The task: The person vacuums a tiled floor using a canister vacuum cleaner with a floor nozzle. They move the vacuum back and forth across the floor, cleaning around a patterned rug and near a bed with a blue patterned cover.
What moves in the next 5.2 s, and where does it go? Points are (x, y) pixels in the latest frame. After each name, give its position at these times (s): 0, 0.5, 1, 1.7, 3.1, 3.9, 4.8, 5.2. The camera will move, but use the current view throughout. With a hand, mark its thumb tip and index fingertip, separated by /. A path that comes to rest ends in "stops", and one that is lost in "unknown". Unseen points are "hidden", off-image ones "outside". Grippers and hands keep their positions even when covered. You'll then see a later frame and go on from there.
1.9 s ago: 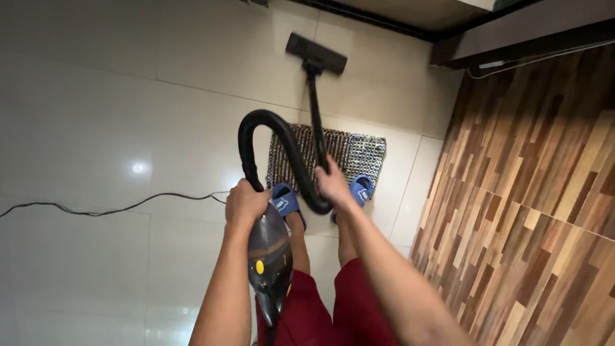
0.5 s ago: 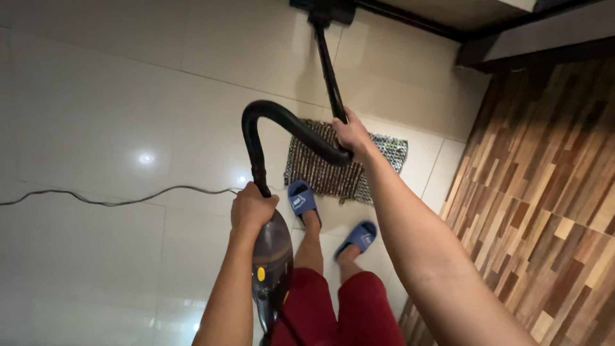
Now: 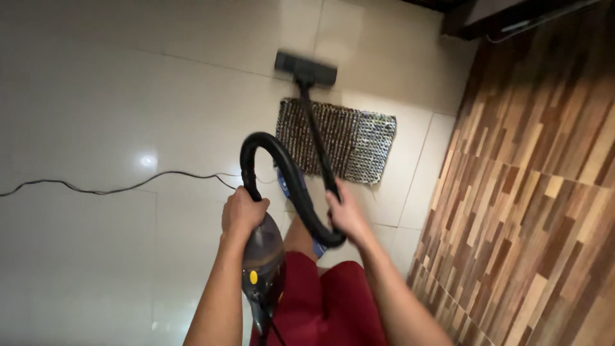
black vacuum cleaner with hose and floor nozzle: (263, 258) (278, 303) (268, 320) (252, 326) (244, 314) (254, 318) (268, 321) (265, 317)
small dark woven rug: (335, 140) (335, 140) (335, 140) (335, 140) (336, 135) (337, 141) (341, 157) (341, 157)
left hand: (265, 203)/(250, 200) (286, 256)/(272, 249) (274, 272)/(262, 266) (261, 281)/(248, 272) (254, 266)/(241, 258) (269, 274)/(256, 265) (286, 275)/(273, 263) (281, 270)/(269, 260)
right hand: (328, 196)/(333, 181) (333, 261)/(341, 242) (321, 239)/(327, 222) (306, 297)/(316, 281) (310, 213)/(316, 198) (316, 292)/(325, 275) (322, 296)/(332, 280) (320, 283)/(332, 265)

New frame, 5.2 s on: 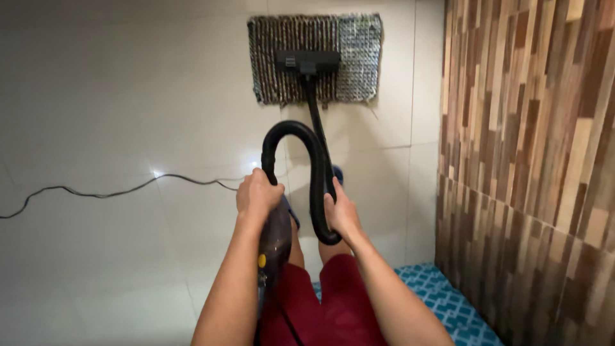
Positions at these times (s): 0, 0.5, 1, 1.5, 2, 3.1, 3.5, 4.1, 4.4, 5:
black vacuum cleaner with hose and floor nozzle: (275, 240) (270, 240) (269, 236) (272, 239) (275, 242) (283, 243) (287, 242) (292, 239) (294, 239) (296, 233)
left hand: (277, 186)/(263, 181) (268, 181)/(254, 178) (266, 180)/(252, 177) (272, 184)/(257, 180) (277, 186)/(264, 181) (289, 192)/(278, 185) (294, 189)/(283, 180) (301, 188)/(290, 180) (304, 187)/(292, 179) (305, 181)/(295, 174)
right hand: (327, 195)/(337, 177) (328, 171)/(337, 154) (329, 148)/(339, 132) (339, 163)/(349, 146) (342, 175)/(351, 158) (351, 212)/(360, 194) (356, 218)/(364, 201) (367, 219)/(376, 203) (371, 217)/(380, 200) (377, 202)/(384, 187)

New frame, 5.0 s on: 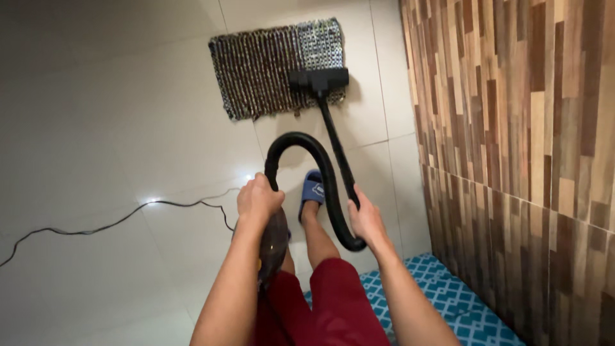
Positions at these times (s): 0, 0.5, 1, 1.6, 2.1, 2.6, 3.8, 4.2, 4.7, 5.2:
black vacuum cleaner with hose and floor nozzle: (273, 245) (275, 243) (280, 236) (279, 228) (282, 238) (284, 242) (226, 167) (228, 169) (250, 234) (268, 286)
small dark woven rug: (279, 69) (279, 69) (279, 69) (279, 69) (278, 58) (279, 57) outside outside outside outside
left hand: (274, 192)/(264, 186) (276, 188)/(263, 182) (280, 181)/(266, 176) (276, 172)/(262, 169) (278, 181)/(263, 178) (283, 178)/(267, 188) (219, 99)/(205, 98) (223, 108)/(209, 106) (238, 180)/(226, 179) (249, 246)/(238, 245)
right hand: (350, 203)/(357, 187) (355, 181)/(361, 164) (357, 164)/(362, 148) (352, 121)/(358, 103) (356, 159)/(361, 141) (348, 209)/(350, 190) (297, 84)/(306, 70) (295, 80)/(303, 64) (306, 142)/(313, 125) (312, 221)/(315, 205)

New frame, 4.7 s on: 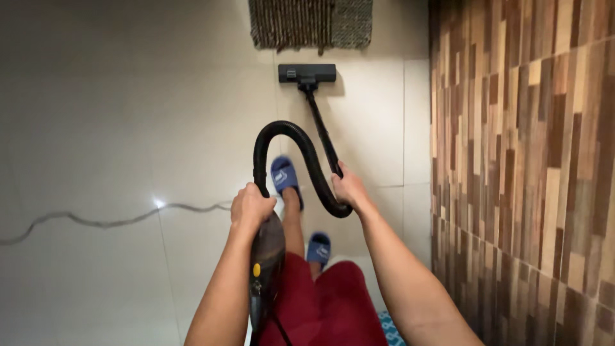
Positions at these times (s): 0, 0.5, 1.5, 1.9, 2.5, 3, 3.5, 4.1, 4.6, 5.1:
black vacuum cleaner with hose and floor nozzle: (268, 252) (273, 307) (246, 308) (215, 282) (234, 298) (267, 344) outside (275, 339) (309, 307) (312, 307)
left hand: (268, 200)/(257, 196) (265, 264)/(255, 261) (243, 253)/(231, 255) (212, 228)/(203, 225) (234, 247)/(222, 244) (266, 296)/(251, 292) (278, 315)/(266, 308) (276, 296)/(266, 288) (304, 257)/(290, 253) (310, 257)/(300, 252)
right hand: (333, 174)/(341, 160) (324, 250)/(329, 234) (297, 247)/(303, 232) (286, 178)/(293, 165) (308, 202)/(318, 184) (328, 274)/(337, 255) (334, 323)/(343, 303) (333, 281)/(342, 264) (360, 198)/(365, 183) (384, 188)/(391, 170)

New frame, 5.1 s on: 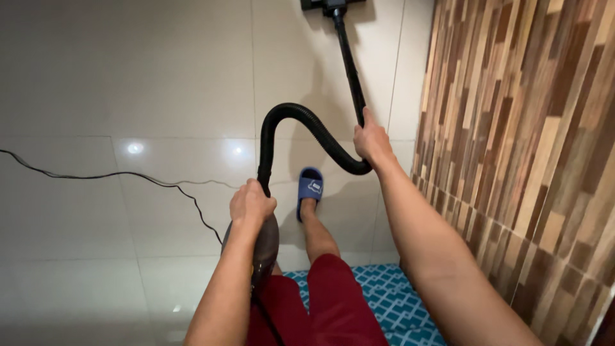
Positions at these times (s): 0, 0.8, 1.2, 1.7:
black vacuum cleaner with hose and floor nozzle: (263, 250) (235, 276) (246, 270) (269, 255)
left hand: (266, 198)/(256, 191) (279, 242)/(275, 229) (294, 238)/(290, 224) (290, 209)/(281, 199)
right hand: (357, 127)/(369, 108) (362, 265)/(374, 247) (375, 250)/(385, 234) (397, 157)/(403, 138)

